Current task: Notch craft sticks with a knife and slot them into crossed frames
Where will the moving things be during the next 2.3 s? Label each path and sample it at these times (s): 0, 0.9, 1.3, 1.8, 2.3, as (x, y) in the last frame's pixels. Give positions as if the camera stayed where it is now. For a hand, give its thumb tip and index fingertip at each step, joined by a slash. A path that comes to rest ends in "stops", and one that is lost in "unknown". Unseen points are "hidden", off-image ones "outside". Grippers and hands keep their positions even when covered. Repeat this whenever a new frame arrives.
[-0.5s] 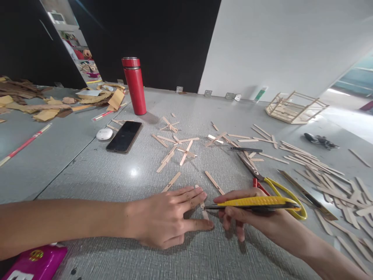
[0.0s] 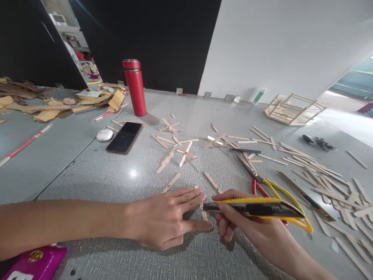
yellow utility knife: (254, 208) (257, 211) (273, 231) (241, 219) (229, 193)
notched wooden craft stick: (203, 210) (203, 210) (203, 210) (187, 218) (183, 218)
left hand: (187, 238)/(214, 226) (188, 238)/(214, 226) (187, 236)/(214, 226) (184, 210)/(185, 222) (164, 221)/(181, 226)
right hand: (220, 203)/(214, 205) (220, 201)/(213, 204) (229, 225)/(213, 218) (242, 194)/(216, 179) (223, 215)/(203, 206)

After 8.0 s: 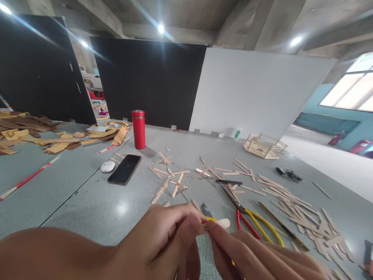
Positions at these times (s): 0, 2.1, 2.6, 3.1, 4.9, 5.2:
notched wooden craft stick: (207, 226) hidden (201, 219) (174, 268) (188, 249) (188, 248)
slim gold and black craft knife: (283, 226) (283, 226) hidden hidden (262, 220) (239, 255)

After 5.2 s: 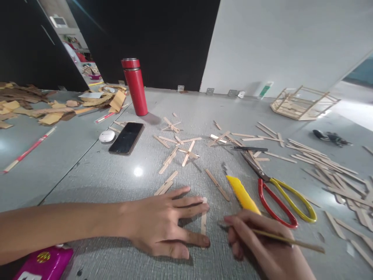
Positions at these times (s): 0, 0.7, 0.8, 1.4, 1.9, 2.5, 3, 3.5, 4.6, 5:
notched wooden craft stick: (204, 221) (201, 224) (201, 225) (200, 225) (201, 226) (201, 225) (201, 225) (201, 225) (195, 195) (198, 202)
slim gold and black craft knife: (274, 236) (216, 194) (214, 194) (209, 195) (213, 195) (211, 193) (207, 196) (209, 197) (278, 240) (260, 245)
left hand: (190, 262)/(209, 244) (184, 249)/(204, 243) (185, 248)/(203, 243) (184, 244)/(204, 241) (185, 244)/(204, 241) (185, 242)/(204, 241) (185, 241)/(204, 242) (185, 243)/(204, 243) (184, 190)/(182, 206) (185, 199)/(188, 209)
right hand: (227, 214)/(234, 237) (203, 202)/(207, 219) (202, 202)/(207, 220) (199, 204)/(211, 227) (200, 205)/(209, 226) (201, 202)/(210, 223) (200, 206)/(213, 229) (201, 206)/(213, 229) (230, 202)/(219, 209) (223, 210)/(216, 217)

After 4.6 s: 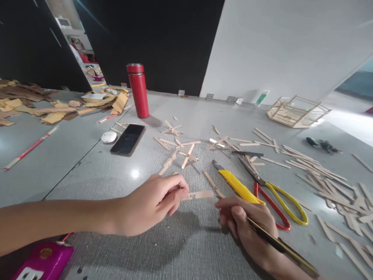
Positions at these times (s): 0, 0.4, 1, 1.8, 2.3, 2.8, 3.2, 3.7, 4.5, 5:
notched wooden craft stick: (195, 195) (198, 201) (221, 234) (222, 237) (224, 239) (202, 223) (205, 226) (205, 214) stops
slim gold and black craft knife: (271, 240) (254, 245) (285, 269) (285, 270) (286, 274) (288, 226) (257, 214) (249, 226) (242, 229) (246, 230)
left hand: (184, 190)/(182, 205) (186, 197)/(188, 207) (212, 228)/(210, 247) (216, 224)/(215, 250) (221, 227)/(221, 253) (203, 209)/(200, 214) (202, 253)/(212, 234) (201, 277)/(220, 230) (191, 257)/(216, 227) (190, 256)/(215, 226)
right hand: (227, 203)/(216, 210) (220, 210)/(213, 217) (226, 233)/(230, 245) (232, 229)/(228, 246) (235, 235)/(234, 253) (233, 192)/(231, 214) (213, 193)/(219, 213) (211, 198)/(220, 222) (207, 203)/(216, 223) (210, 199)/(218, 223)

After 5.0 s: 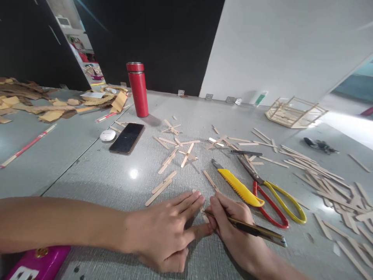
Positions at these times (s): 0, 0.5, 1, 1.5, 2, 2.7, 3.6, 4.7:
slim gold and black craft knife: (246, 228) (244, 229) (243, 228) (243, 227) (240, 229) (242, 229) (251, 217) (249, 221)
left hand: (189, 255)/(214, 224) (189, 254)/(214, 223) (190, 257)/(214, 224) (190, 257)/(214, 223) (188, 253)/(212, 223) (190, 255)/(213, 223) (187, 245)/(219, 240) (196, 249)/(216, 238)

